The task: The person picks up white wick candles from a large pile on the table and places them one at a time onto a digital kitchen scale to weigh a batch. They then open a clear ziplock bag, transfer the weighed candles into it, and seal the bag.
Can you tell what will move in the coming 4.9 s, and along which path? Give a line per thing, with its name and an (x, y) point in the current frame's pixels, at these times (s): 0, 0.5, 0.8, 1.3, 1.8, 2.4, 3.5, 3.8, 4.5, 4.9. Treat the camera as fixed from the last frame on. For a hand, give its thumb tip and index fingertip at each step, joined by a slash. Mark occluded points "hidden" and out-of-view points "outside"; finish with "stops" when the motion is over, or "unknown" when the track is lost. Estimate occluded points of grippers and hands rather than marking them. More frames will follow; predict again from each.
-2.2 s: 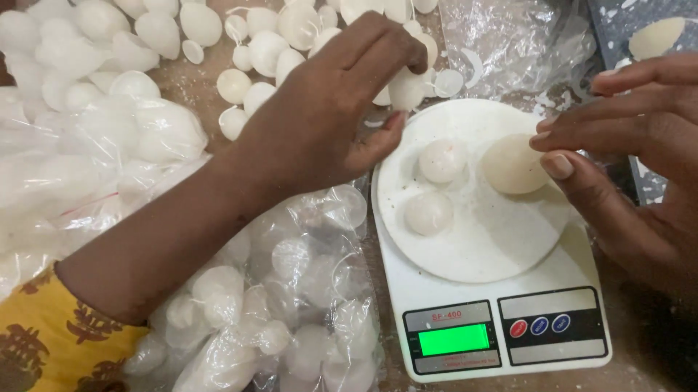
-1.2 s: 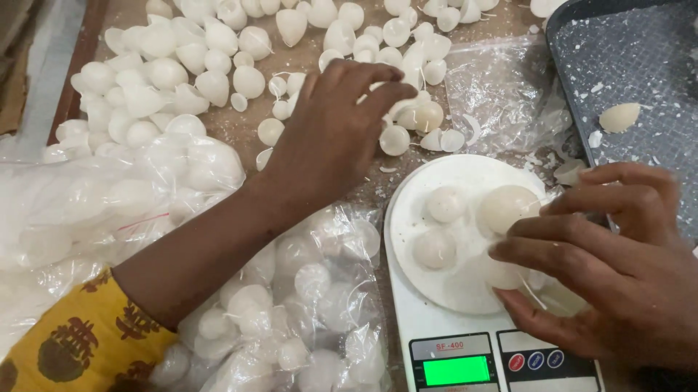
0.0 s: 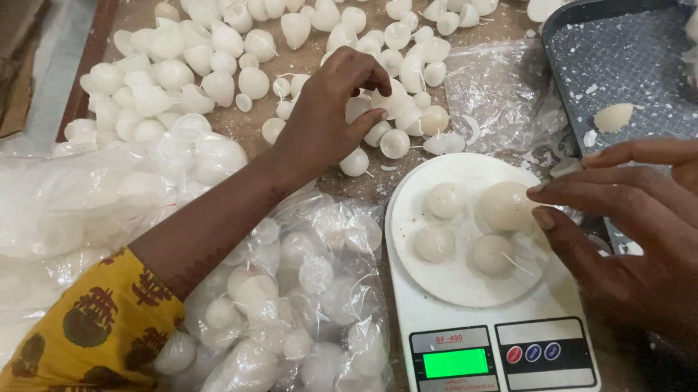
white cone candle: (395, 101) (390, 110) (401, 158) (402, 192) (414, 216) (418, 219) stops
small white wax shell candle: hidden hidden hidden hidden hidden hidden hidden hidden (428, 162) (416, 133)
left hand: (387, 114)/(388, 81) (394, 132)/(400, 89) (401, 186)/(425, 142) (396, 227)/(419, 194) (407, 240)/(442, 207) (417, 194)/(427, 172) (387, 143)/(400, 124) (421, 166)/(454, 142) (422, 177)/(437, 147) (415, 157)/(419, 133)
right hand: (536, 219)/(547, 202) (553, 204)/(563, 189) (552, 205)/(561, 188) (548, 209)/(554, 193) (545, 217)/(550, 199) (559, 218)/(553, 191) (570, 203)/(575, 190) (563, 203)/(565, 189) (557, 218)/(560, 209) (550, 217)/(552, 196)

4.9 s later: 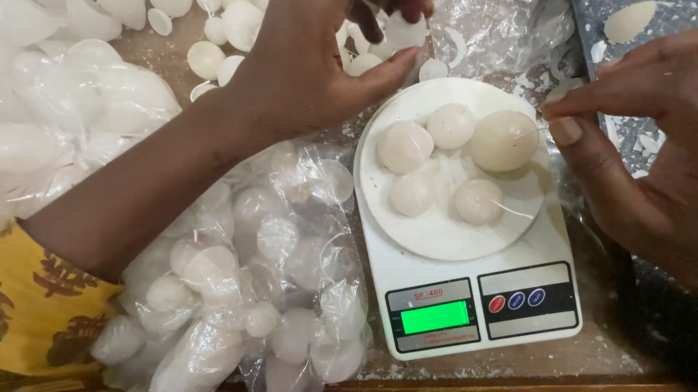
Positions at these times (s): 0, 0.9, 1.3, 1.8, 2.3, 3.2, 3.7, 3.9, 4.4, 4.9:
small white wax shell candle: (406, 30) (467, 163) (467, 163) (466, 165) (477, 155) (561, 87) stops
speckled white dome candle: hidden hidden hidden hidden (384, 72) (495, 111) (449, 165) stops
left hand: (404, 61)/(411, 21) (413, 42)/(423, 25) (411, 42)/(428, 32) (403, 22)/outside (377, 88)/(400, 31) (490, 155)/(521, 65) (488, 133)/(481, 79) (458, 93)/(460, 66) (426, 93)/(444, 81) unknown
right hand: (563, 137)/(567, 112) (580, 134)/(582, 104) (563, 134)/(567, 102) (485, 186)/(504, 156) (485, 184)/(497, 153) (521, 138)/(566, 65) (536, 149)/(565, 115) (565, 126)/(586, 93) (587, 117)/(596, 85) (590, 114)/(588, 91)

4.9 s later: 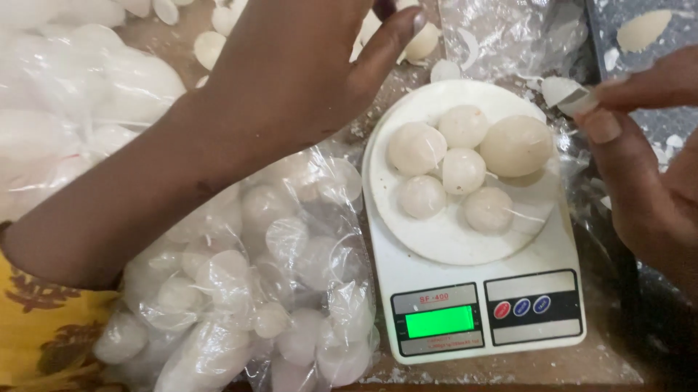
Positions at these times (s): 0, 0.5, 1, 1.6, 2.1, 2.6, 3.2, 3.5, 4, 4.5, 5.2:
white dome candle with long wick: (489, 210) (489, 210) (489, 210) (489, 210) (489, 210) (489, 210) (490, 212) (483, 223) stops
white dome candle with wick: hidden hidden (408, 55) (460, 25) (527, 136) (652, 116) (573, 179) (532, 212) stops
right hand: (603, 118)/(602, 95) (614, 124)/(634, 104) (591, 133)/(591, 124) (593, 133)/(618, 110) (524, 188)/(539, 136) (613, 141)/(630, 106) (574, 227)/(569, 198) (581, 211)/(587, 178) (647, 119)/(640, 98) (638, 116)/(638, 102) (602, 139)/(605, 131)

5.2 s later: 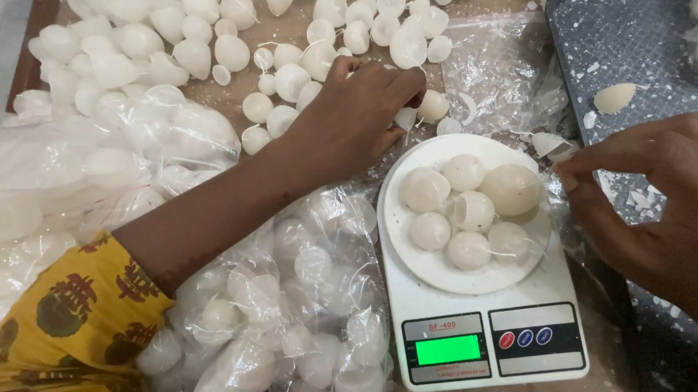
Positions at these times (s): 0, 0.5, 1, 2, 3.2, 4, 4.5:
tiny white candle: (405, 118) (460, 205) (435, 262) (540, 253) stops
clear ziplock bag: hidden hidden hidden hidden hidden (108, 359) (126, 375)
left hand: (404, 136)/(418, 92) (453, 222)/(464, 195) (430, 297)/(467, 249) (470, 203)/(457, 178) (30, 380)/(23, 352) (143, 378)/(148, 369) (137, 378)/(132, 374)
right hand: (568, 182)/(570, 176) (566, 194)/(570, 179) (560, 183)/(562, 161) (556, 187)/(562, 170) (189, 363)/(125, 378) outside outside

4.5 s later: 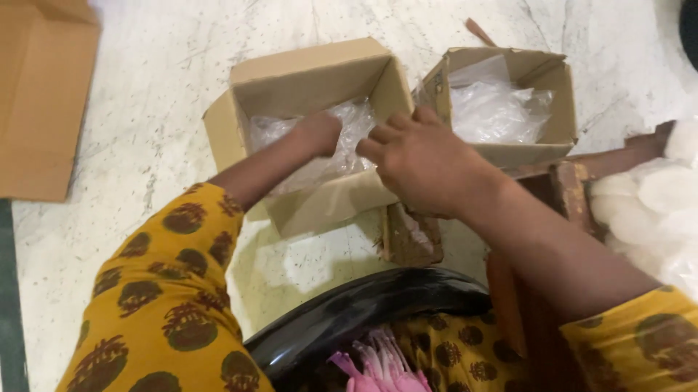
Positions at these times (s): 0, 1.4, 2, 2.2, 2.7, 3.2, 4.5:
clear ziplock bag: (333, 142) outside outside outside outside outside outside
right hand: (389, 164)/(370, 147) outside outside outside outside outside outside

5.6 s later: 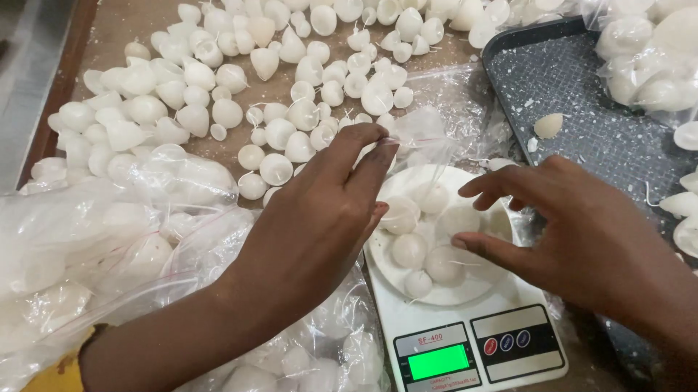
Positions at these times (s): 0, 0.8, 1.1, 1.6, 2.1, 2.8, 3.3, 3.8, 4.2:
small round white candle: (432, 198) (435, 200) (454, 201) hidden hidden hidden hidden hidden hidden
white dome candle with long wick: (445, 264) (445, 264) (445, 264) (445, 264) (445, 264) (445, 264) (445, 264) (445, 264) (440, 245)
white cone candle: (400, 215) (400, 215) (400, 215) (400, 215) (409, 216) (403, 190) stops
clear ziplock bag: (425, 174) (424, 176) (422, 176) (416, 178) (415, 178) (413, 194) (417, 192) (410, 193) (412, 196)
left hand: (379, 206)/(380, 143) (350, 197)/(384, 137) (357, 198)/(383, 139) (353, 194)/(375, 141) (348, 201)/(374, 140) (347, 196)/(376, 140) (350, 200)/(383, 141) (345, 197)/(376, 144) (348, 201)/(378, 147)
right hand: (467, 247)/(483, 203) (449, 226)/(448, 191) (450, 223)/(466, 190) (454, 213)/(448, 210) (426, 242)/(447, 215) (437, 239)/(443, 228) (416, 277)/(420, 244) (467, 280)/(454, 240) (459, 276)/(465, 248)

